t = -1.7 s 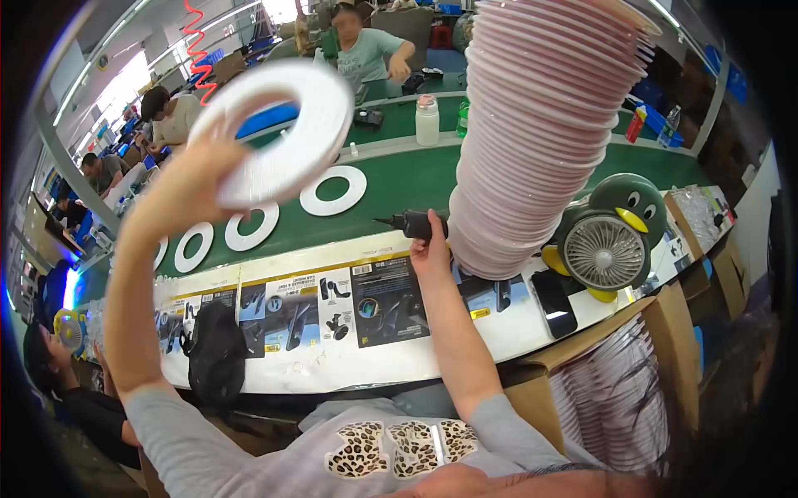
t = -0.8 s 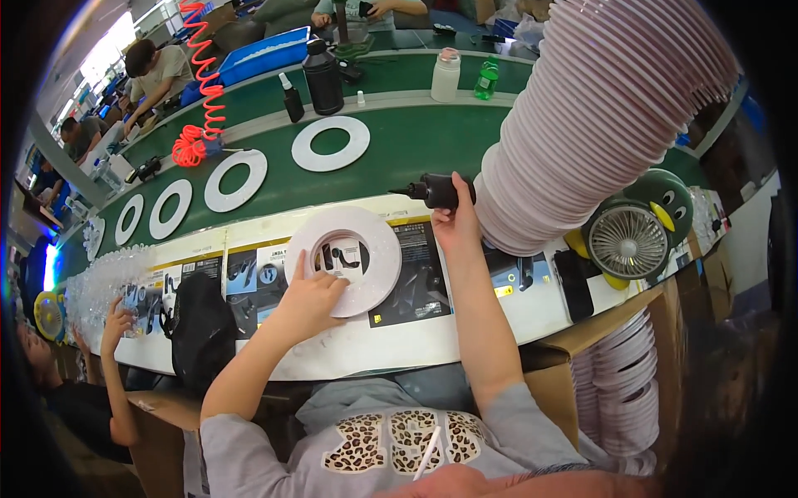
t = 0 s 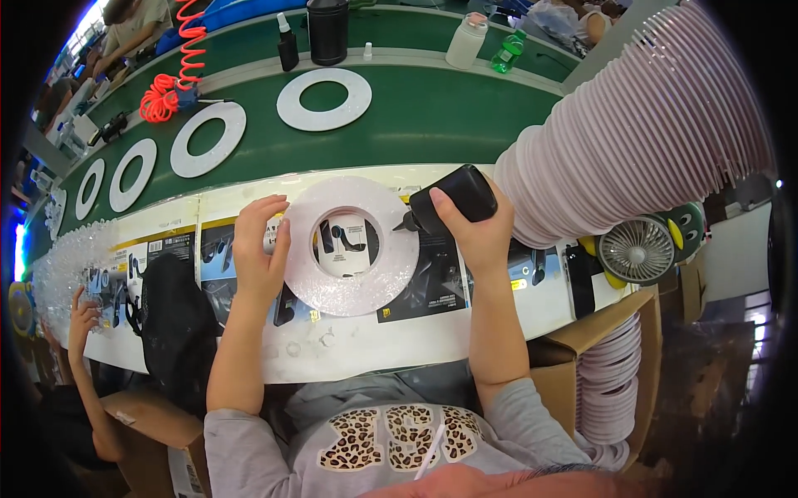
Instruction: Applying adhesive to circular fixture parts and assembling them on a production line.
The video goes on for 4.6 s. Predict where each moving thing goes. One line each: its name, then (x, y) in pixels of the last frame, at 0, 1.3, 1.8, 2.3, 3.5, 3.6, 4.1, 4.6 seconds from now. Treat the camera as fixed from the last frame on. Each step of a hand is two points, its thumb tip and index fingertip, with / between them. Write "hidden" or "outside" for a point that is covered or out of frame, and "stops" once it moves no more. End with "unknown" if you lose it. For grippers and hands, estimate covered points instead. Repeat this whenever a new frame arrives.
black glue bottle: (451, 202) (462, 198) (477, 175) (483, 179) (472, 201) (473, 204) (474, 204) (462, 214)
right hand: (433, 196)/(446, 191) (453, 186)/(462, 185) (488, 166)/(486, 152) (508, 152)/(501, 156) (515, 163)/(478, 180) (518, 165)/(480, 183) (517, 167)/(478, 185) (500, 166)/(459, 196)

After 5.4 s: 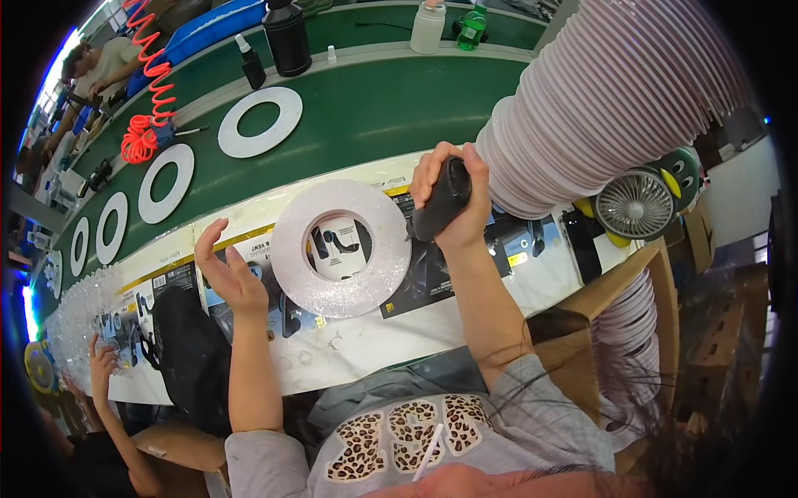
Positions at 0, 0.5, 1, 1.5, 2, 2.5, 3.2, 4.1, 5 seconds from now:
black glue bottle: (443, 199) (427, 216) (423, 214) (409, 243) (399, 244) (395, 258) (385, 264) (405, 290) (419, 276)
right hand: (472, 145)/(437, 183) (465, 162)/(424, 198) (461, 163)/(424, 198) (440, 182)/(405, 228) (423, 188)/(394, 234) (426, 196)/(389, 249) (407, 208)/(378, 258) (449, 237)/(408, 282) (460, 220)/(422, 262)

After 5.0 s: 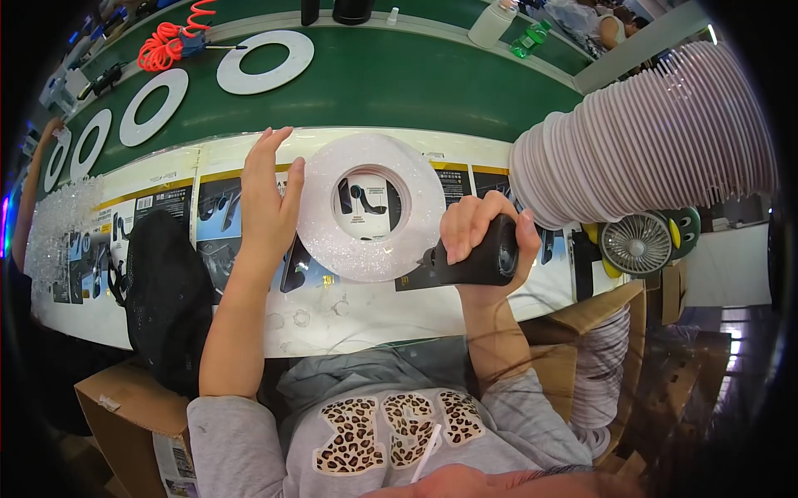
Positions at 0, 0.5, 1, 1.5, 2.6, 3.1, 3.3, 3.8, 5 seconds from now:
black glue bottle: (476, 253) (477, 251) (502, 267) (490, 284) (485, 314) (474, 317) (474, 315) (456, 299) (453, 269)
short stack of white rings: (369, 209) (369, 209) (384, 217) (412, 237) stops
white plastic ring: (369, 207) (370, 206) (387, 214) (417, 235) stops
left hand: (298, 162)/(286, 132) (303, 158)/(304, 135) (318, 169)/(324, 152) (332, 179)/(328, 154) stops
right hand: (531, 209)/(481, 240) (532, 208)/(481, 239) (576, 234)/(520, 255) (560, 249)/(504, 272) (561, 275)/(499, 308) (543, 280)/(482, 316) (542, 278)/(481, 312) (542, 255)/(470, 292) (528, 224)/(467, 257)

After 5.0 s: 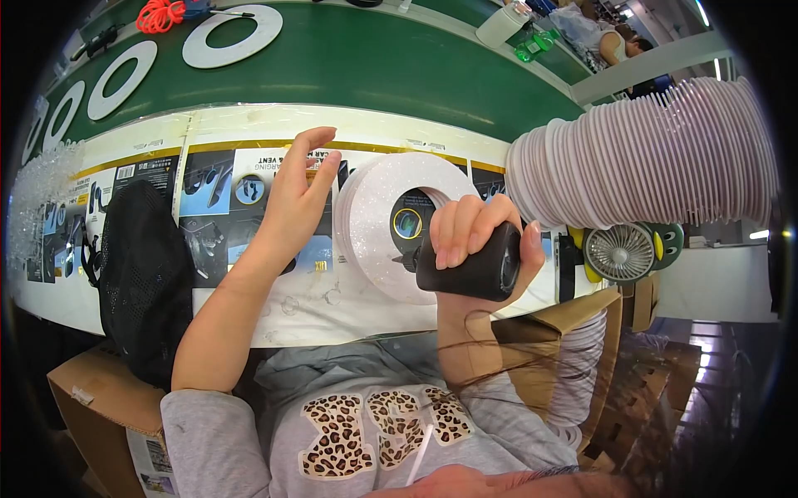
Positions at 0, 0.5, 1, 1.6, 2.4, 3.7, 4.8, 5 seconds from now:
black glue bottle: (468, 261) (460, 249) (489, 229) (541, 243) (519, 270) (516, 291) (525, 292) (534, 288)
white plastic ring: (419, 225) (419, 225) (426, 227) (430, 103) (403, 60) stops
white plastic ring: (232, 35) (232, 35) (232, 35) (232, 35) (232, 35) (232, 35) (196, 40) (186, 43)
left hand: (334, 155)/(333, 133) (363, 238)/(384, 191) (339, 266)/(389, 227) (349, 158)/(380, 118) (355, 167)/(358, 137) (340, 162)/(341, 138) (221, 48)/(197, 35) (191, 54)/(177, 47)
right hand: (544, 223)/(484, 250) (530, 210)/(471, 236) (544, 206)/(510, 210) (573, 226)/(564, 229) (569, 239)/(536, 258) (572, 261)/(533, 286) (572, 266)/(538, 287) (582, 267)/(549, 284)

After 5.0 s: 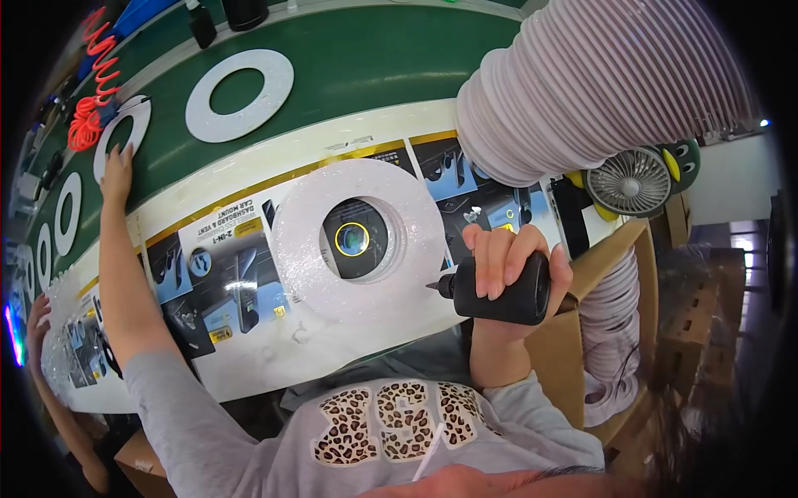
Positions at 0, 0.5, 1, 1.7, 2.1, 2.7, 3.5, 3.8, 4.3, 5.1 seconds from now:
black glue bottle: (499, 288) (497, 284) (508, 277) (477, 250) (468, 248) (476, 209) (471, 179) (462, 177) (460, 173) (493, 167)
white plastic ring: (122, 138) (122, 151) (83, 204) stops
left hand: (131, 144)/(118, 142) (107, 151)/(102, 157) (69, 124)/(90, 92) (201, 233)/(204, 210) (206, 239)/(209, 217) (212, 238)/(215, 218) stops
right hand: (563, 243)/(517, 280) (560, 241)/(514, 277) (562, 228)/(519, 265) (529, 192)/(484, 231) (520, 191)/(479, 230) (531, 155)/(488, 186) (523, 124)/(480, 154) (515, 118)/(467, 147) (509, 117)/(469, 148) (541, 123)/(502, 145)

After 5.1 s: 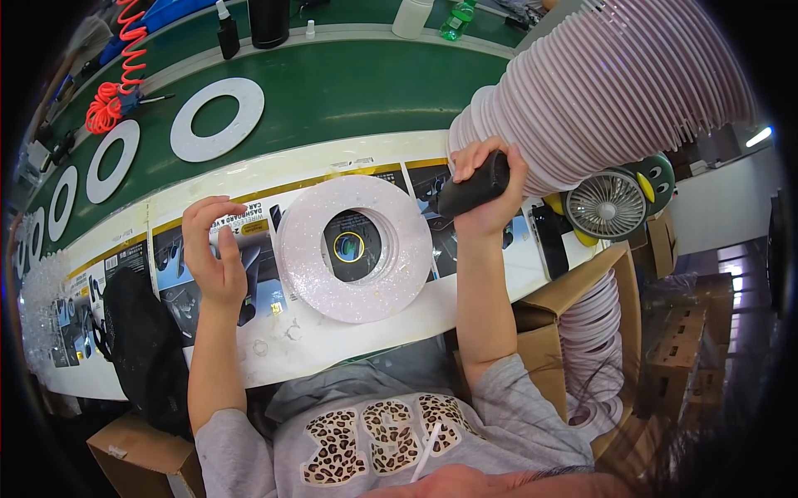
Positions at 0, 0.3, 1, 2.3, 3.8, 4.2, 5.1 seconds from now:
black glue bottle: (474, 186) (470, 190) (483, 204) (486, 197) (416, 143) (415, 143) (432, 147)
right hand: (516, 148)/(483, 167) (512, 150)/(480, 170) (526, 161)/(492, 182) (525, 179)/(506, 174) (404, 142)/(418, 120) (401, 144)/(415, 121) (420, 145)/(433, 124)

